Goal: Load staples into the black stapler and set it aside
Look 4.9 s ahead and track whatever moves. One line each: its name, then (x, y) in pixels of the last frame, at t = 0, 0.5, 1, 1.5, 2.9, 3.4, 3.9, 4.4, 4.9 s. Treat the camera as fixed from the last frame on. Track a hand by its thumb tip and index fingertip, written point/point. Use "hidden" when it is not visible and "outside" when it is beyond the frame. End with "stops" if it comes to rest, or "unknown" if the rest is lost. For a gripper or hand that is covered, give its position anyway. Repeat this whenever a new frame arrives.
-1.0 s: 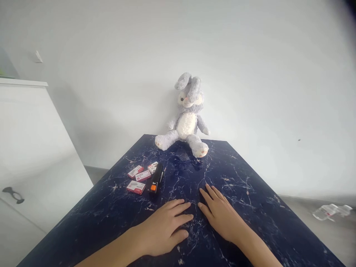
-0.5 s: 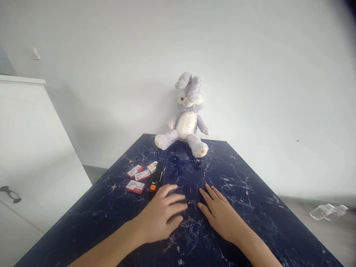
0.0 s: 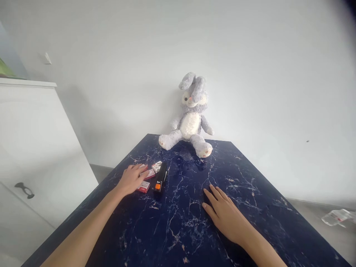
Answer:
black stapler with orange button: (161, 179) (161, 179) (161, 179) (168, 178) (204, 205) (202, 208) (202, 204) stops
red and white staple box: (144, 187) (145, 199) (140, 239) (140, 239) (140, 239) (140, 243) (148, 233) (154, 225) (159, 218)
red and white staple box: (149, 174) (155, 183) (156, 201) (156, 201) (156, 201) (156, 201) (172, 211) (193, 226) (182, 222)
small white box with a black picture: (157, 166) (157, 166) (157, 166) (160, 174) (185, 197) (184, 192) stops
left hand: (146, 169)/(147, 165) (158, 179)/(155, 178) (156, 177)/(152, 178) (163, 176)/(166, 171) (182, 202)/(187, 194) (153, 260)/(163, 228) unknown

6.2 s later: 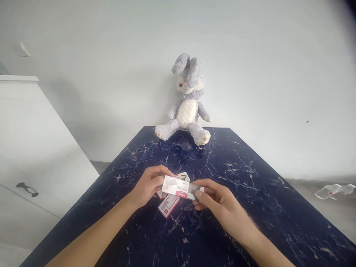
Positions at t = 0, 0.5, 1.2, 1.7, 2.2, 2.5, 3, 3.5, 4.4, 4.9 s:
black stapler with orange button: (200, 189) (200, 189) (200, 189) (203, 190) (205, 190) stops
red and white staple box: (176, 187) (174, 184) (178, 176) (190, 195) (212, 228) stops
silver strip of staples: hidden (190, 192) (216, 177) (206, 184) (237, 180) (233, 186) (226, 195) hidden hidden (228, 195)
left hand: (169, 178)/(174, 180) (169, 172)/(175, 175) (169, 170)/(175, 167) (179, 194)/(186, 186) (184, 191)/(191, 184) (185, 192)/(193, 184) (184, 192)/(193, 187) (183, 193)/(193, 184) stops
right hand: (195, 191)/(190, 186) (192, 203)/(186, 196) (218, 176)/(217, 167) (204, 184)/(202, 181) (235, 175)/(233, 178) (234, 187)/(226, 193) (226, 196)/(227, 199) (237, 181)/(230, 183) (230, 190)/(222, 190) (233, 196)/(229, 196)

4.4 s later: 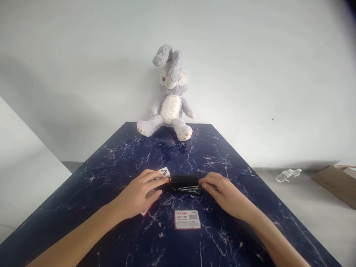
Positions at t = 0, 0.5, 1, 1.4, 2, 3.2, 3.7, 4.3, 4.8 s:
black stapler with orange button: (184, 183) (184, 183) (184, 183) (184, 183) (184, 185) (182, 185) (176, 184) (168, 181) (168, 181)
red and white staple box: (187, 220) (187, 220) (187, 220) (187, 220) (187, 220) (187, 220) (187, 220) (186, 216) (184, 197)
silver strip of staples: hidden (203, 187) (207, 177) (213, 177) (203, 187) hidden hidden hidden hidden
left hand: (160, 190)/(170, 179) (160, 190)/(170, 179) (160, 190)/(170, 179) (160, 190)/(170, 180) (160, 190)/(170, 179) (170, 191)/(175, 172) (157, 180)/(164, 170) (173, 210)/(174, 179) (143, 214)/(156, 185)
right hand: (205, 182)/(198, 183) (207, 188)/(204, 188) (209, 177)/(205, 175) (210, 178)/(207, 173) (201, 187)/(197, 186) (199, 202)/(202, 173) (184, 193)/(188, 162) (189, 228)/(186, 213) (182, 206)/(185, 198)

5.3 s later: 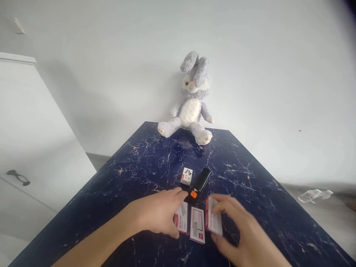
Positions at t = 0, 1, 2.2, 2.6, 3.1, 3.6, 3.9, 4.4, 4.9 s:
red and white staple box: (214, 215) (187, 212) (180, 187) (174, 196) (176, 195) (178, 192) (180, 191) (183, 192) (184, 191)
red and white staple box: (197, 224) (179, 213) (177, 193) (171, 203) (172, 207) (175, 204) (178, 203) (182, 203) (185, 203)
red and white staple box: (181, 217) (170, 215) hidden hidden (170, 212) (173, 208) (177, 207) (181, 206) (185, 206)
left hand: (180, 237)/(193, 200) (178, 193)/(182, 190) (168, 163)/(167, 175) (174, 169)/(168, 180) (175, 219)/(182, 186) (176, 212)/(182, 165) (180, 211)/(185, 169) (185, 211)/(188, 168) (188, 205)/(183, 189)
right hand: (219, 228)/(213, 215) (184, 225)/(188, 215) (179, 196)/(181, 181) (172, 209)/(175, 190) (181, 173)/(185, 165) (199, 163)/(200, 155) (199, 182)/(202, 172) (195, 187)/(192, 176) (195, 187)/(191, 177)

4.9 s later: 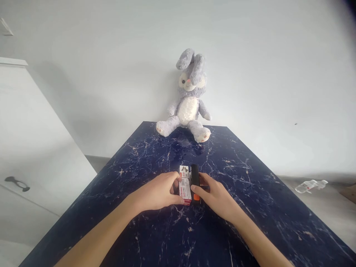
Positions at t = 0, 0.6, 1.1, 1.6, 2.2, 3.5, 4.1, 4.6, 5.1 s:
black stapler with orange button: (195, 183) (195, 183) (215, 179) (263, 158) (265, 164) stops
red and white staple box: (185, 189) (186, 189) (209, 183) (260, 162) stops
red and white staple box: (186, 201) (184, 200) (206, 194) (231, 182) (256, 169) stops
red and white staple box: (186, 204) (184, 203) (206, 197) (230, 185) (255, 173) stops
small white box with a black picture: (184, 171) (186, 171) (205, 169) (248, 153) (246, 156) stops
left hand: (189, 203)/(184, 188) (186, 205)/(184, 166) (204, 198)/(202, 162) (260, 178)/(245, 149) (184, 186)/(184, 172) (190, 194)/(193, 179) (189, 195)/(193, 179) unknown
right hand: (195, 184)/(192, 175) (196, 184)/(192, 175) (216, 181)/(211, 177) (265, 161)/(262, 161) (195, 183)/(193, 171) (201, 190)/(195, 176) (200, 192)/(195, 176) stops

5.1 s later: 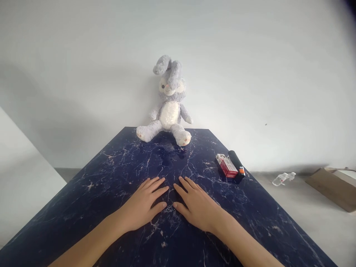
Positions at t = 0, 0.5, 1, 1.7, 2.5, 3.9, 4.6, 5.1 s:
black stapler with orange button: (236, 165) (232, 162) (229, 161) (146, 166) (135, 159) (141, 169) stops
red and white staple box: (229, 165) (229, 165) (221, 166) (130, 174) (127, 169) (111, 167) (111, 168) (101, 155)
red and white staple box: (228, 171) (224, 171) (222, 171) (136, 181) hidden hidden hidden (119, 172)
red and white staple box: (228, 174) (224, 174) (222, 174) (136, 185) hidden hidden hidden (120, 177)
small white box with a black picture: (221, 158) (221, 158) (214, 158) (140, 161) hidden (132, 162) stops
left hand: (163, 204)/(170, 186) (159, 189)/(165, 182) (158, 188)/(164, 184) (133, 165)/(138, 169) (132, 169)/(140, 165) (127, 169)/(129, 161) (125, 169)/(125, 159) (112, 159)/(115, 153)
right hand: (176, 204)/(174, 184) (219, 157)/(222, 151) (228, 164)/(229, 172) (144, 167)/(150, 168) (148, 162)/(147, 157) (148, 170)/(148, 166) (162, 168)/(155, 167) (164, 154)/(164, 153)

